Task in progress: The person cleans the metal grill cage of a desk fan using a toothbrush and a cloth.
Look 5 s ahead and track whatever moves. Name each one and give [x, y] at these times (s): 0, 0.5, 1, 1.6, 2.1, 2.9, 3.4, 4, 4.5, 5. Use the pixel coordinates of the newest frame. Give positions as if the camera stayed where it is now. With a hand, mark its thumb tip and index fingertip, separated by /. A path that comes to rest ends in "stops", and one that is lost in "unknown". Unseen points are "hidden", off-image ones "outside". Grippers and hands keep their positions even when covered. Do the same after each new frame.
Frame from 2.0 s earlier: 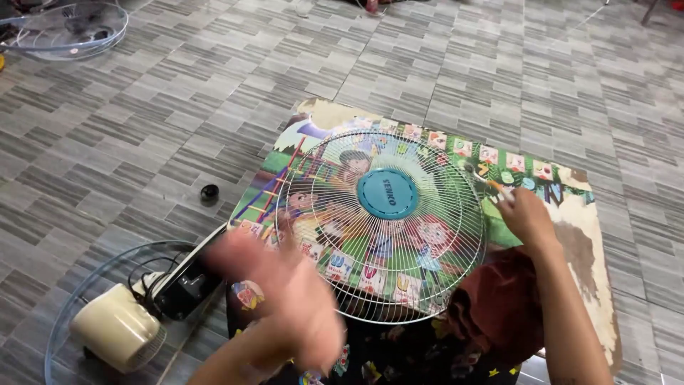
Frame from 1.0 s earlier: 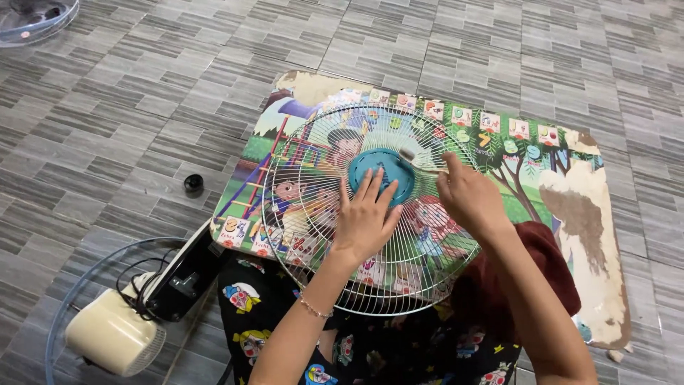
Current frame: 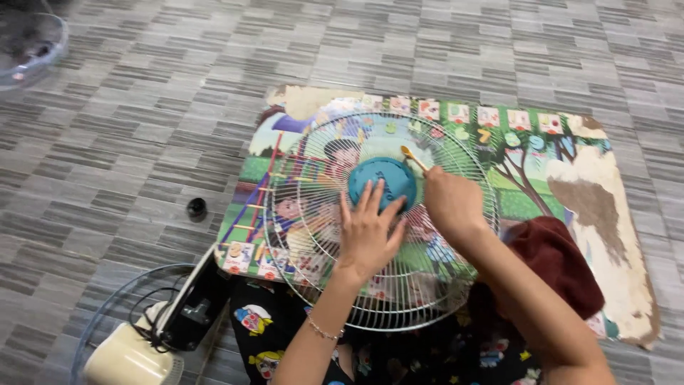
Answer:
orange and white toothbrush: [424, 170] [417, 172] [391, 182] [388, 169] [412, 158] [394, 144] [400, 175] [403, 173] [382, 155] [376, 144]
left hand: [403, 221]/[400, 197] [405, 221]/[404, 203] [400, 231]/[397, 203] [401, 232]/[397, 209] [401, 225]/[397, 205] [395, 225]/[392, 210] [395, 229]/[396, 206] [382, 224]/[394, 219] stops
right hand: [432, 175]/[440, 184] [428, 186]/[431, 186] [402, 198]/[407, 193] [397, 186]/[401, 182] [410, 171]/[413, 171] [396, 161]/[400, 157] [403, 191]/[412, 185] [404, 197]/[412, 183] [391, 168]/[395, 171] [384, 160]/[385, 162]

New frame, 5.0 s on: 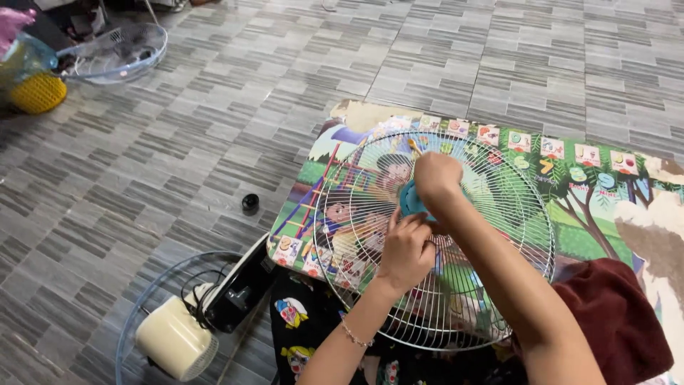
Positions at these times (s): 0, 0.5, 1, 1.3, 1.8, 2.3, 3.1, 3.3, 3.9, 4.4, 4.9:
orange and white toothbrush: [422, 158] [428, 177] [439, 193] [418, 164] [431, 187] [420, 167] [409, 157] [418, 171] [398, 181] [407, 192] [419, 197]
left hand: [426, 240]/[435, 231] [426, 241]/[434, 232] [424, 242]/[434, 234] [422, 238]/[435, 234] [424, 238]/[432, 240] [424, 235]/[428, 234] [421, 228]/[423, 223] [410, 226]/[416, 230] [398, 222]/[400, 222] [399, 224]/[402, 227] [418, 239]/[421, 238]
right hand: [429, 175]/[430, 177] [433, 204]/[441, 194] [438, 214]/[448, 208] [424, 181]/[427, 183] [438, 222]/[446, 204] [428, 186]/[431, 188] [415, 171]/[417, 171] [424, 189]/[428, 188] [406, 200]/[410, 196] [412, 213]/[418, 208] [422, 208]/[428, 210]

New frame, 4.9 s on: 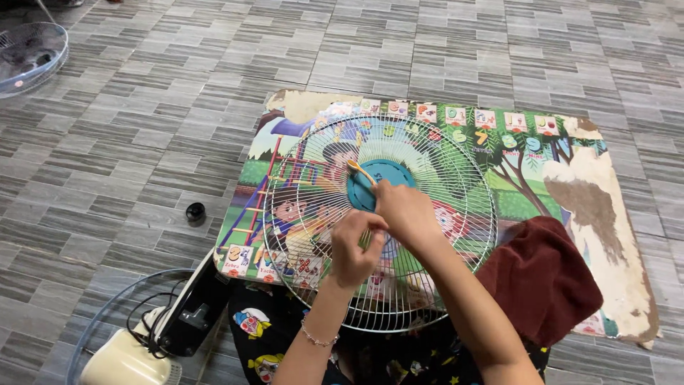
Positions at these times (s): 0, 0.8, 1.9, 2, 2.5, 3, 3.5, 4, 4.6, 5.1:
orange and white toothbrush: [373, 182] [377, 163] [376, 163] [375, 164] [376, 164] [376, 163] [379, 162] [356, 166] [366, 171] [371, 173]
left hand: [375, 225]/[378, 223] [397, 241]/[408, 228] [416, 266]/[424, 258] [406, 247]/[415, 240] [412, 261]/[421, 252] [417, 265]/[425, 254] [393, 284]/[427, 269] [365, 248]/[363, 218] [368, 247]/[365, 216] [371, 246]/[366, 215]
right hand: [377, 193]/[384, 194] [379, 167]/[385, 177] [376, 169]/[383, 181] [376, 169]/[384, 182] [377, 168]/[384, 181] [376, 169]/[384, 178] [380, 168]/[386, 177] [366, 176]/[349, 147] [375, 187]/[360, 154] [378, 190]/[360, 153]

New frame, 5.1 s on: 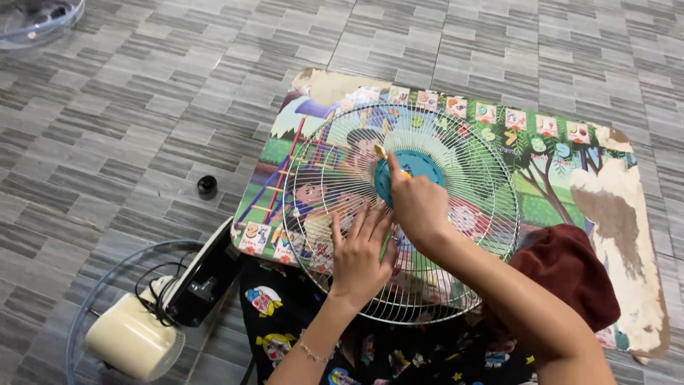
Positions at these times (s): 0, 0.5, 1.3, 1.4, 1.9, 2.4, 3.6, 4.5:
orange and white toothbrush: [395, 168] [388, 152] [413, 170] [409, 162] [409, 161] [399, 135] [403, 165] [376, 144]
left hand: [390, 243]/[389, 212] [392, 245]/[391, 215] [392, 244]/[393, 216] [392, 243]/[392, 215] [394, 242]/[396, 215] [395, 242]/[396, 215] [376, 231]/[349, 207] [379, 229]/[356, 208]
right hand: [401, 186]/[387, 147] [399, 167]/[384, 136] [425, 187]/[411, 153] [421, 180]/[408, 149] [416, 174]/[407, 149] [412, 151]/[404, 123] [418, 186]/[407, 148] [399, 156]/[372, 134]

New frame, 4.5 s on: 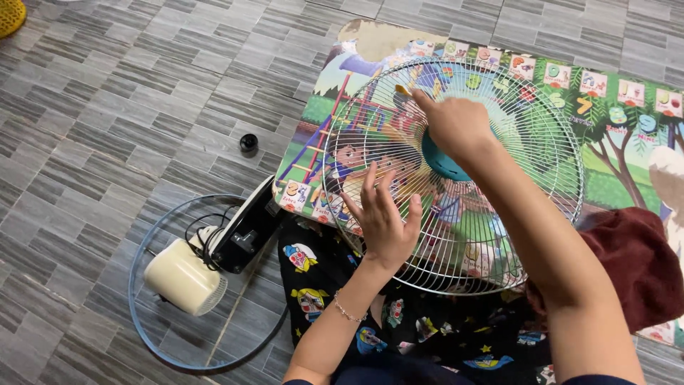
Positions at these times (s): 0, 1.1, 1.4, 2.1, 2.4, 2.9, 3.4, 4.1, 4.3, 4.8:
round wire fan grill with teal hub: [455, 163] [454, 163] [456, 162] [458, 162] [457, 161] [458, 163] [451, 166] [464, 142] [485, 141] [483, 146]
orange and white toothbrush: [421, 104] [450, 138] [397, 121] [404, 131] [420, 139] [388, 136] [487, 230] [532, 170] [487, 172] [428, 187]
left hand: [416, 197]/[393, 173] [415, 202]/[401, 180] [414, 203]/[399, 176] [417, 200]/[397, 175] [414, 200]/[393, 177] [414, 199]/[383, 171] [401, 207]/[393, 174] [455, 225]/[427, 181] [449, 219]/[431, 186] [409, 201]/[390, 170]
right hand: [446, 118]/[417, 92] [459, 157]/[435, 128] [414, 145]/[400, 106] [420, 159]/[407, 117] [434, 165]/[418, 125] [407, 157]/[398, 117] [465, 262]/[487, 215] [524, 191]/[541, 153] [495, 190]/[498, 167] [448, 211]/[443, 161]

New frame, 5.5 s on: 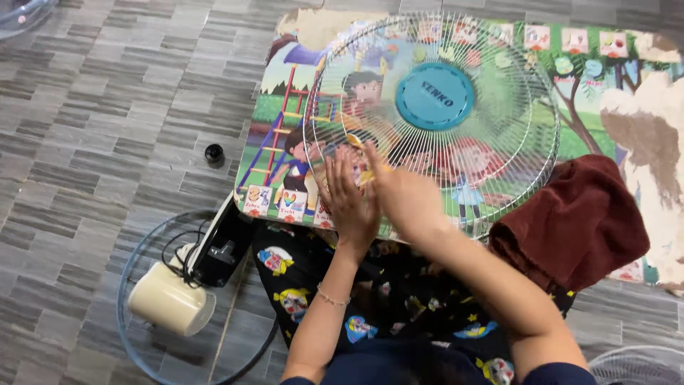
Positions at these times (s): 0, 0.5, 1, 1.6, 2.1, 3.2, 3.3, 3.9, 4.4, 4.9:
round wire fan grill with teal hub: [433, 112] [435, 113] [431, 114] [433, 116] [430, 117] [422, 116] [422, 116] [424, 127] [427, 123] [434, 122]
orange and white toothbrush: [374, 159] [370, 147] [409, 140] [399, 176] [405, 176] [408, 212] [426, 170] [452, 156] [446, 172] [443, 213]
left hand: [378, 186]/[346, 158] [377, 185]/[347, 157] [366, 185]/[348, 157] [366, 187]/[348, 159] [364, 187]/[346, 159] [363, 186]/[346, 158] [362, 187]/[345, 159] [374, 193]/[358, 166] [379, 193]/[356, 165] [389, 192]/[370, 166]
right hand: [394, 181]/[382, 133] [388, 164]/[373, 119] [410, 168]/[406, 120] [420, 199]/[409, 154] [422, 197]/[406, 153] [441, 230]/[417, 180] [448, 212]/[418, 165] [456, 195]/[450, 150] [459, 218]/[450, 165] [454, 247]/[442, 194]

